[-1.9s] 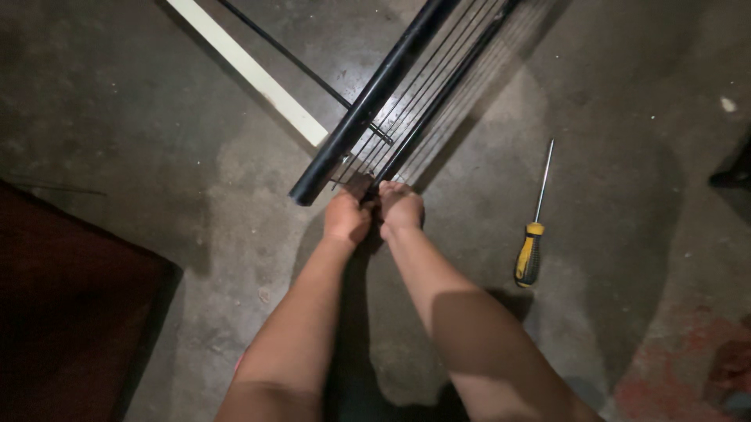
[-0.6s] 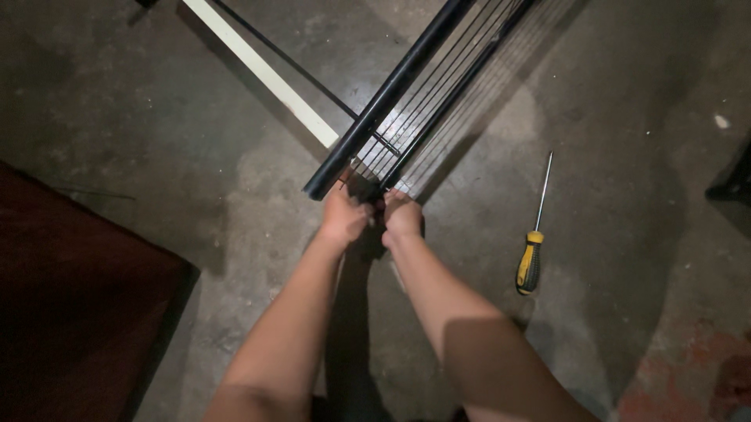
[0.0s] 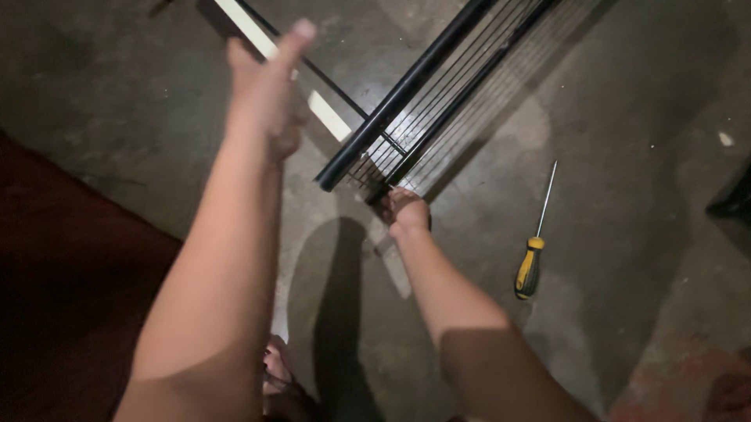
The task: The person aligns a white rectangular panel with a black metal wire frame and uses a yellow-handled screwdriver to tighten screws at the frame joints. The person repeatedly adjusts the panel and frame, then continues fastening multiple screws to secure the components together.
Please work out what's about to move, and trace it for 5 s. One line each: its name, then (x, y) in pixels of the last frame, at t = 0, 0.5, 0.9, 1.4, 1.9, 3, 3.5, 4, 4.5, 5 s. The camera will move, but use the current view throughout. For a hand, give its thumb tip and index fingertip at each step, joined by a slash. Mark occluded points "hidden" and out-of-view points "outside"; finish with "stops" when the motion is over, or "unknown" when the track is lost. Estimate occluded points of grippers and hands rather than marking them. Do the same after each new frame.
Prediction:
yellow-handled screwdriver: (536, 241) (536, 241) (536, 241) (536, 241) (536, 241) (536, 241) (536, 241) (536, 241) (536, 234) (513, 224)
white rectangular panel: (282, 64) (278, 69) (279, 67) (284, 66) (280, 63) (281, 62) (282, 61) (282, 59) (271, 50) (278, 52)
black metal wire frame: (460, 70) (466, 69) (471, 67) (470, 65) (469, 61) (474, 57) (476, 55) (477, 53) (471, 63) (471, 63)
left hand: (308, 33)/(251, 26) (319, 78)/(295, 58) (317, 78)/(296, 60) (320, 75)/(295, 57) (319, 73)/(291, 54) (318, 73)/(292, 55) (320, 73)/(296, 54) (319, 72)/(282, 53) stops
right hand: (393, 193)/(394, 192) (398, 194)/(398, 191) (395, 196)/(399, 196) (396, 196)/(392, 195) (398, 199)/(394, 198) (401, 181)/(402, 185) (408, 189)/(402, 188) (399, 193)/(399, 187) (499, 242)/(532, 240) (523, 259)/(541, 236)

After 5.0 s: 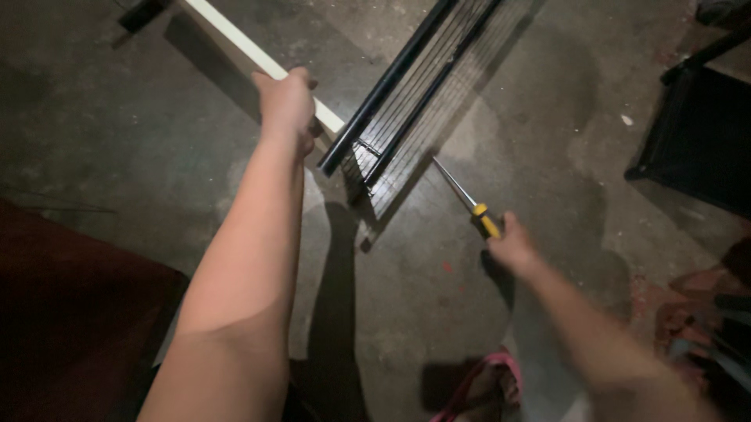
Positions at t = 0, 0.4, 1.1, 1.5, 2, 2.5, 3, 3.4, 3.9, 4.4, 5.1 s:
yellow-handled screwdriver: (478, 209) (451, 232) (429, 238) (429, 237) (427, 236) (428, 234) (426, 236) (424, 233) (421, 235) (424, 231) (427, 231)
white rectangular panel: (264, 62) (274, 74) (283, 71) (278, 66) stops
left hand: (305, 74)/(267, 62) (314, 75)/(286, 65) (315, 77)/(250, 46) (312, 77)/(244, 45) (311, 78)/(244, 45) (309, 78)/(244, 44) (309, 76)/(244, 38) (306, 75)/(238, 43) stops
right hand: (490, 237)/(502, 216) (466, 252)/(473, 238) (443, 257)/(447, 244) (444, 255)/(447, 242) (442, 253)/(445, 241) (443, 252)/(445, 240) (440, 259)/(446, 238) (439, 253)/(442, 243) (438, 245)/(433, 246) (438, 246)/(442, 240) (440, 246)/(450, 236)

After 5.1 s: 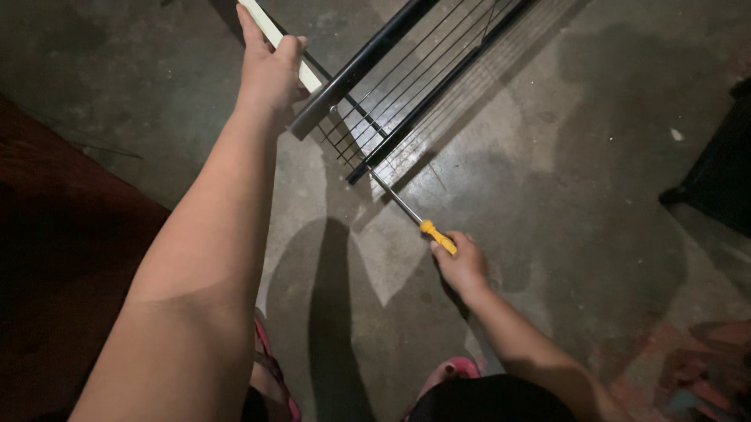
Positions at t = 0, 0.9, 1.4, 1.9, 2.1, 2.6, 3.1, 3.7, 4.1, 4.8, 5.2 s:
right hand: (435, 244)/(448, 236) (431, 253)/(439, 242) (438, 243)/(426, 247) (431, 246)/(431, 248) (433, 243)/(428, 249) (417, 256)/(427, 244) (431, 239)/(427, 249) (420, 249)/(427, 244) (423, 246)/(424, 244) (431, 241)/(425, 245) (428, 241)/(433, 237)

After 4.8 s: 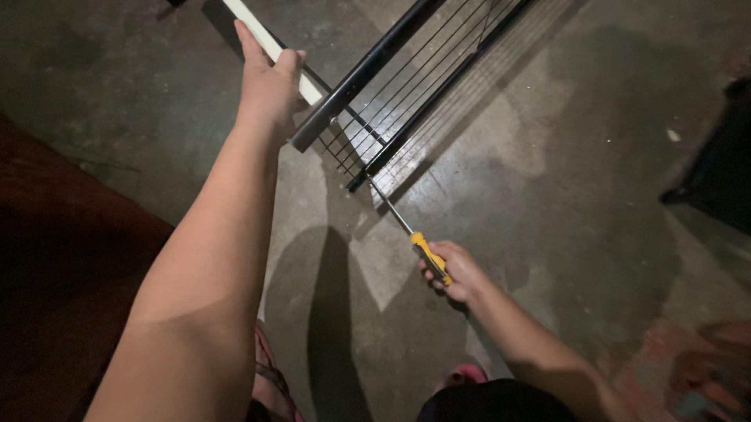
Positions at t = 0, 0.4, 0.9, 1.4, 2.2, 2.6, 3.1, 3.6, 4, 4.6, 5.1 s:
yellow-handled screwdriver: (417, 238) (423, 234) (427, 225) (421, 231) (427, 225) (421, 231) (420, 231) (415, 234) (414, 238) (423, 229) (423, 228)
right hand: (432, 246)/(427, 249) (430, 245)/(435, 241) (436, 244)/(445, 231) (431, 255)/(447, 243) (440, 247)/(450, 238) (430, 259)/(449, 243) (429, 248)/(441, 239) (429, 248)/(430, 250) (424, 251)/(427, 250) (430, 248)/(443, 239) (431, 252)/(447, 239)

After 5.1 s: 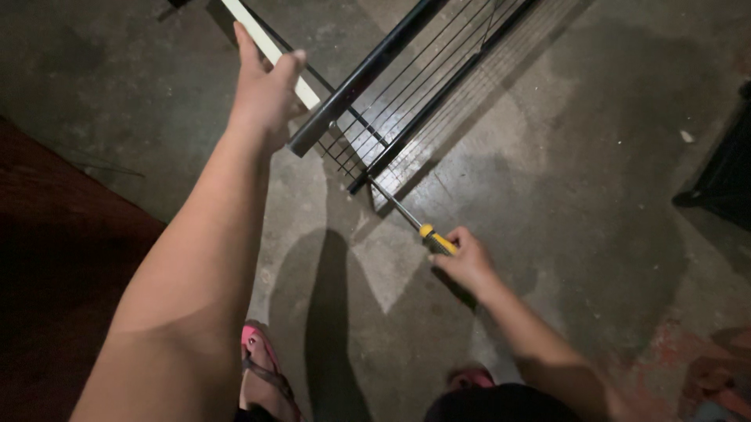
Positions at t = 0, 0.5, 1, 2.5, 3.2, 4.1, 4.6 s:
yellow-handled screwdriver: (425, 231) (432, 222) (458, 224) (464, 223) (464, 223) (464, 223) (460, 217)
black metal wire frame: (435, 54) (435, 54) (435, 54) (437, 43) (436, 45) (418, 49) (407, 39)
left hand: (295, 56)/(231, 23) (303, 62)/(241, 21) (307, 61)/(243, 19) (313, 57)/(224, 19) (309, 52)/(228, 2) (366, 188)/(358, 184) (363, 176)/(357, 159)
right hand: (433, 255)/(449, 242) (444, 233)/(448, 235) (471, 244)/(481, 235) (376, 179)/(370, 179) (374, 178)/(373, 183) (374, 190)/(369, 189) (464, 236)/(469, 212)

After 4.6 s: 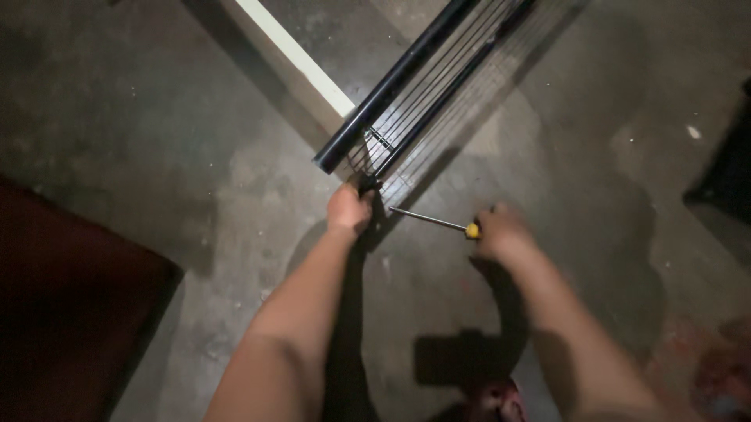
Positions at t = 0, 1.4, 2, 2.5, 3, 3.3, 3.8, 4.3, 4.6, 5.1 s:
yellow-handled screwdriver: (472, 231) (484, 180) (406, 169) (391, 175) (446, 227) (441, 245) (437, 241) (437, 241) (437, 239) (436, 233)
black metal wire frame: (437, 59) (454, 55) (443, 59) (435, 57) (433, 51) stops
left hand: (371, 193)/(363, 174) (378, 195)/(376, 184) (375, 201)/(370, 194) (373, 193)/(365, 185) (373, 186)/(364, 181) (371, 183)/(363, 175) (370, 183)/(362, 173) stops
right hand: (477, 251)/(481, 226) (446, 199)/(439, 181) (386, 191)/(385, 178) (375, 201)/(379, 191) (448, 253)/(456, 226) (451, 272)/(455, 246) (446, 268)/(450, 244) (447, 268)/(450, 243) (447, 269)/(451, 242) (445, 254)/(446, 236)

